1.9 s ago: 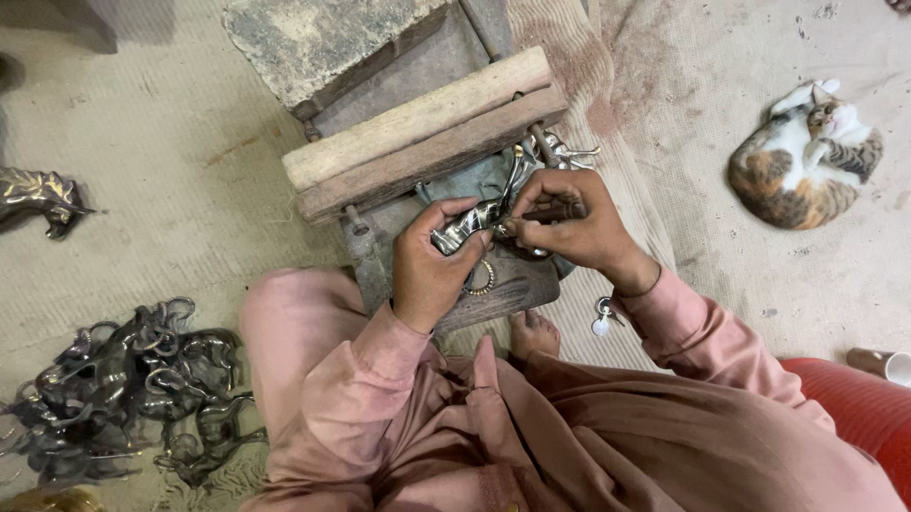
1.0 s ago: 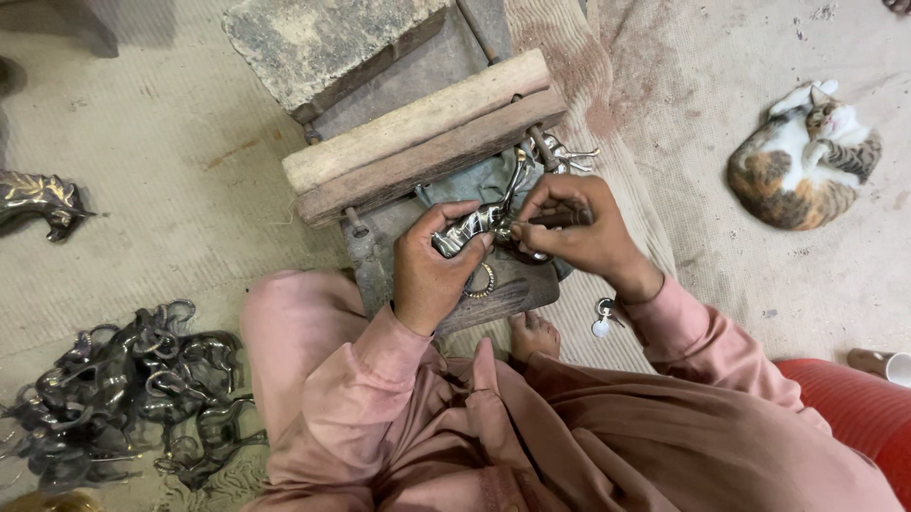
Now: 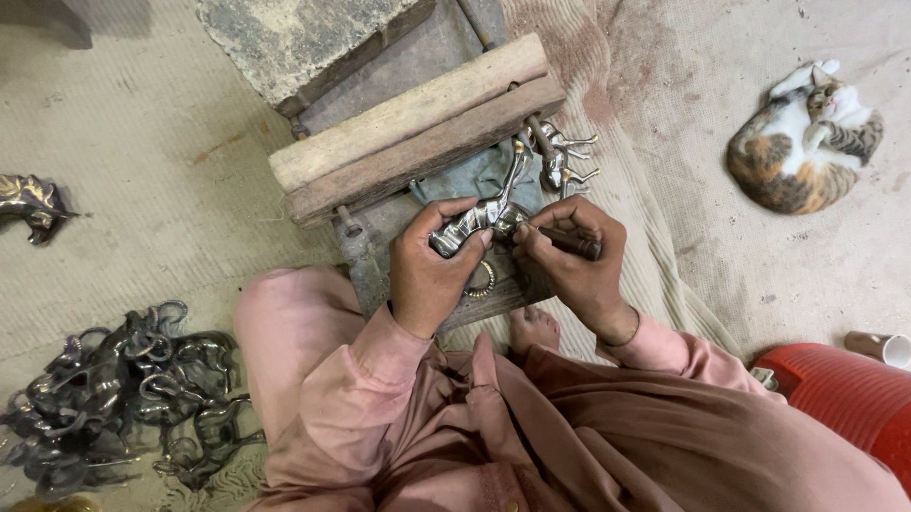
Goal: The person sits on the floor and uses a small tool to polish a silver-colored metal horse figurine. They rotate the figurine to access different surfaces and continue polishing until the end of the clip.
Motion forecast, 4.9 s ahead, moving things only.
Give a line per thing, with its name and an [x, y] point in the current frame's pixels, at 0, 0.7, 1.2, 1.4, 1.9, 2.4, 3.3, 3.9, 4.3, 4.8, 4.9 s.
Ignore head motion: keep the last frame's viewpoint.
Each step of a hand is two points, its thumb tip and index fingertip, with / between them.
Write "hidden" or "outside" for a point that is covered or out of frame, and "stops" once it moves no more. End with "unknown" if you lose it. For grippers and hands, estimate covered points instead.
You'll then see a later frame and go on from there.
silver horned animal figurine: [498, 218] [506, 221] [515, 238] [555, 259] [596, 221] [605, 164] [578, 141] stops
small dark-handled metal tool: [565, 240] [628, 234] [614, 250] [663, 244] [678, 241] [652, 195] [612, 248] [433, 286] [495, 375] [591, 295] [588, 306]
left hand: [486, 233]/[474, 202] [467, 214]/[472, 198] [456, 214]/[474, 206] [451, 220]/[496, 234] [477, 229]/[507, 209] [207, 299]/[214, 296] [339, 348]/[320, 339] [355, 303]/[327, 293] [341, 324]/[301, 313] [229, 358]/[158, 368] [209, 362]/[132, 372]
right hand: [528, 231]/[534, 227] [599, 214]/[592, 198] [575, 249]/[574, 233] [583, 259]/[611, 243] [652, 211]/[628, 219] [651, 148]/[625, 166] [587, 270]/[575, 254] [442, 339]/[414, 325] [532, 407]/[483, 380] [610, 364]/[596, 314] [606, 375]/[584, 324]

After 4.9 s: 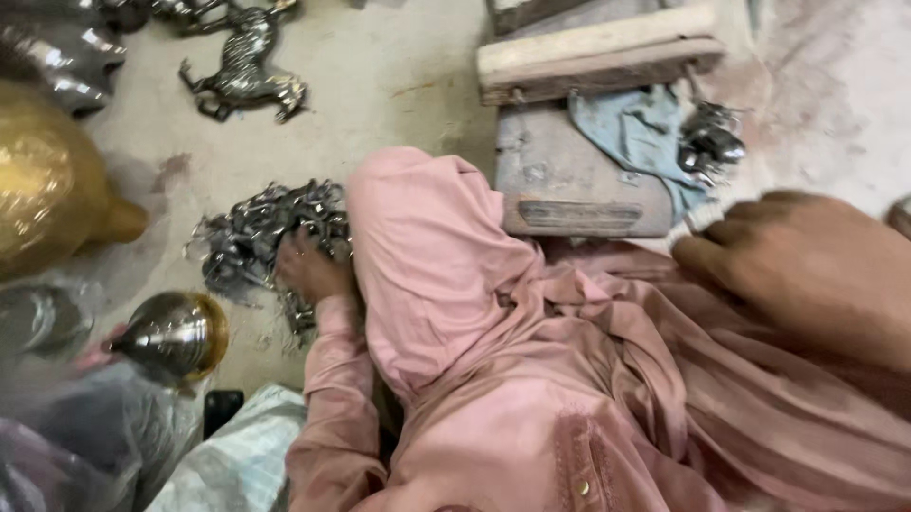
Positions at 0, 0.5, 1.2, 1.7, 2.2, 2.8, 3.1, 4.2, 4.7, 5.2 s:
silver horned animal figurine: hidden hidden [199, 195] [550, 152] [560, 184] stops
small dark-handled metal tool: [696, 232] [717, 142] [608, 142] [713, 152] [680, 206] [638, 181] [629, 172] [624, 179] [617, 188] [620, 188]
blue-grey cloth rag: [636, 135] [636, 135] [601, 125] [588, 157] stops
left hand: [347, 235]/[298, 220] [351, 288]/[316, 297] [179, 225]/[153, 207] [489, 159]/[515, 149] [511, 222]/[487, 192] [542, 216]/[521, 215] [539, 217]/[523, 219] [533, 215]/[520, 216] [532, 211]/[519, 211] [526, 211]/[516, 214]
right hand: [697, 300]/[686, 256] [683, 162]/[713, 155] [603, 172]/[589, 148] [701, 135]/[686, 124] [660, 197]/[659, 182] [602, 174]/[610, 164] [601, 171]/[606, 156] [600, 170]/[605, 164] [591, 179]/[582, 172] [589, 190]/[582, 185]

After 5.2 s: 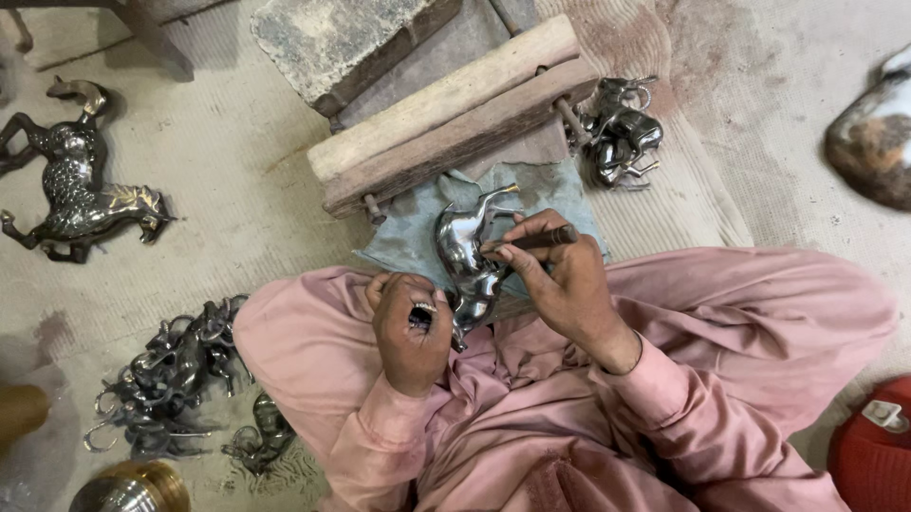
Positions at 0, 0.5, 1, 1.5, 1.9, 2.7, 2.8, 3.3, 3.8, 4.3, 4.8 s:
small dark-handled metal tool: [535, 240] [539, 258] [524, 244] [543, 219] [529, 223] [529, 231] [527, 234] [524, 239] [528, 228] [533, 253] [531, 257]
right hand: [502, 252]/[493, 247] [509, 269]/[511, 256] [503, 279]/[498, 259] [507, 230]/[511, 214] [497, 218]/[506, 206] [498, 226]/[507, 215] [499, 230]/[507, 219] [495, 241]/[503, 231] [497, 246]/[492, 244] [505, 265]/[509, 252] [504, 276]/[508, 258]

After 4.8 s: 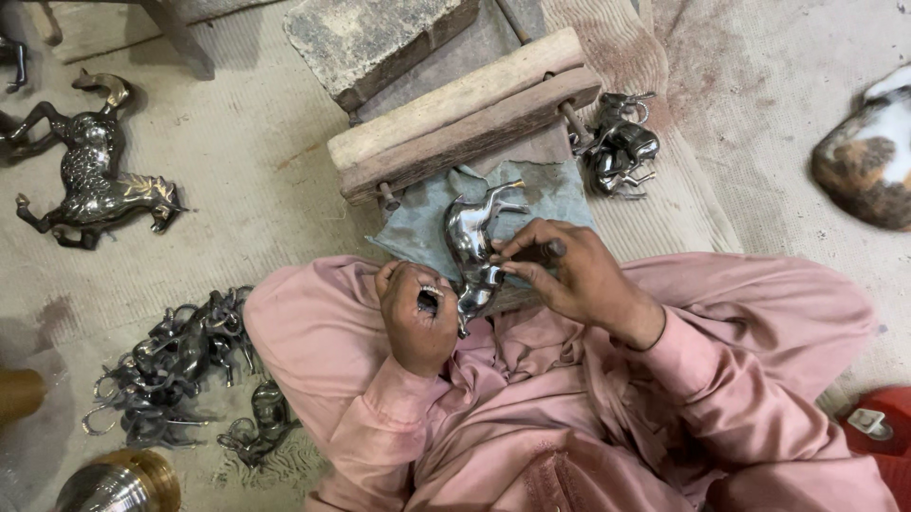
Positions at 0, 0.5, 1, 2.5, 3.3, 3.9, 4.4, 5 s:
silver horned animal figurine: [473, 246] [472, 243] [485, 256] [495, 265] stops
small dark-handled metal tool: [534, 252] [558, 251] [600, 271] [579, 244] [594, 296] [564, 241] [569, 241] [580, 256]
left hand: [443, 283]/[434, 287] [452, 291]/[432, 285] [509, 303]/[491, 312] [503, 293]/[491, 241] stops
right hand: [508, 269]/[512, 252] [529, 265]/[529, 254] [567, 270]/[580, 262] [546, 266]/[561, 258] [558, 299]/[569, 299] [529, 256]/[540, 251] [543, 263]/[551, 253] [551, 270]/[564, 266]

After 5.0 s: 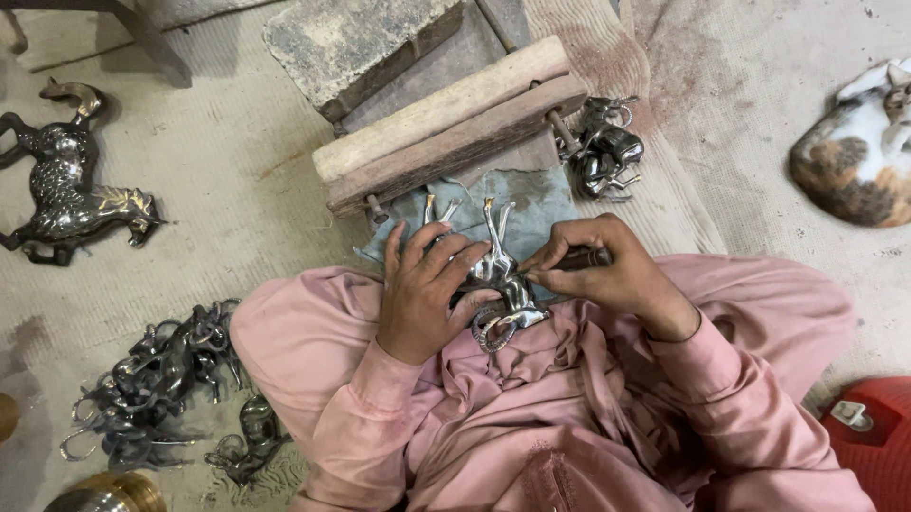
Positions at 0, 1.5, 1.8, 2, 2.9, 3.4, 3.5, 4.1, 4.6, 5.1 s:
silver horned animal figurine: [488, 267] [491, 270] [493, 272] [493, 271] [492, 271] [492, 266] [489, 265] [455, 231] [471, 210] [486, 249]
small dark-handled metal tool: [569, 262] [595, 328] [585, 332] [572, 338] [574, 335] [622, 324] [654, 309] [666, 309] [619, 283] [567, 265]
left hand: [497, 295]/[484, 246] [517, 300]/[503, 256] [516, 297]/[503, 258] [515, 297]/[502, 258] [515, 297]/[503, 260] [498, 296]/[508, 258] [498, 289]/[532, 263] [459, 229]/[443, 199] [470, 226]/[444, 203] [484, 265]/[465, 241]
right hand: [541, 276]/[554, 272] [563, 302]/[576, 313] [558, 304]/[570, 314] [545, 316]/[559, 321] [543, 308]/[556, 316] [591, 291]/[601, 297] [623, 275]/[633, 283] [640, 279]/[650, 281] [586, 276]/[588, 262] [530, 265]/[532, 255]

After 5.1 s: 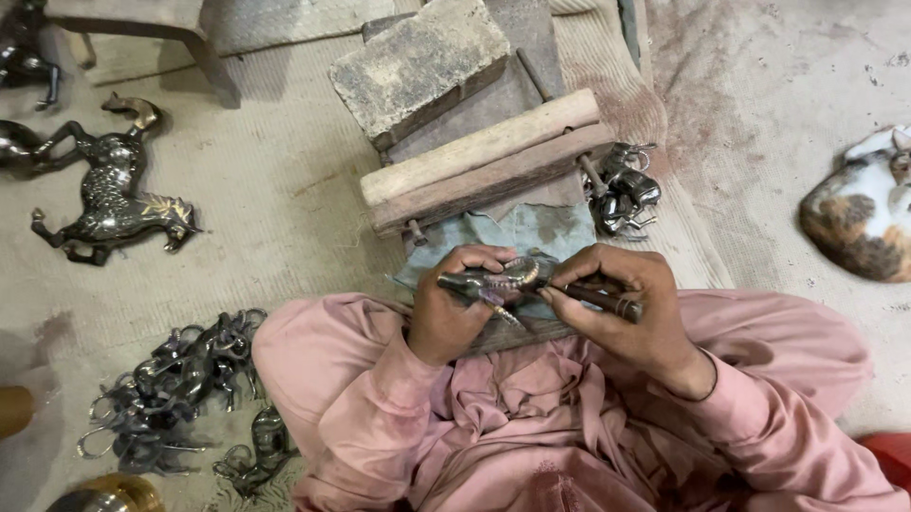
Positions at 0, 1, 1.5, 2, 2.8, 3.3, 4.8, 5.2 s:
silver horned animal figurine: [512, 277] [516, 277] [515, 274] [512, 285] [513, 283] [513, 274] [535, 286] [532, 282]
small dark-handled metal tool: [592, 297] [596, 306] [579, 317] [598, 306] [603, 301] [597, 306] [632, 298] [630, 343]
left hand: [509, 292]/[493, 268] [504, 288]/[490, 266] [510, 287]/[490, 263] [500, 292]/[488, 272] [493, 291]/[487, 268] [496, 287]/[488, 262] [548, 321]/[554, 237] [547, 314]/[553, 241]
right hand: [556, 295]/[558, 286] [556, 306]/[568, 297] [543, 312]/[563, 303] [558, 297]/[567, 297] [559, 291]/[570, 292] [556, 302]/[572, 296] [597, 295]/[602, 277] [591, 325]/[602, 310]

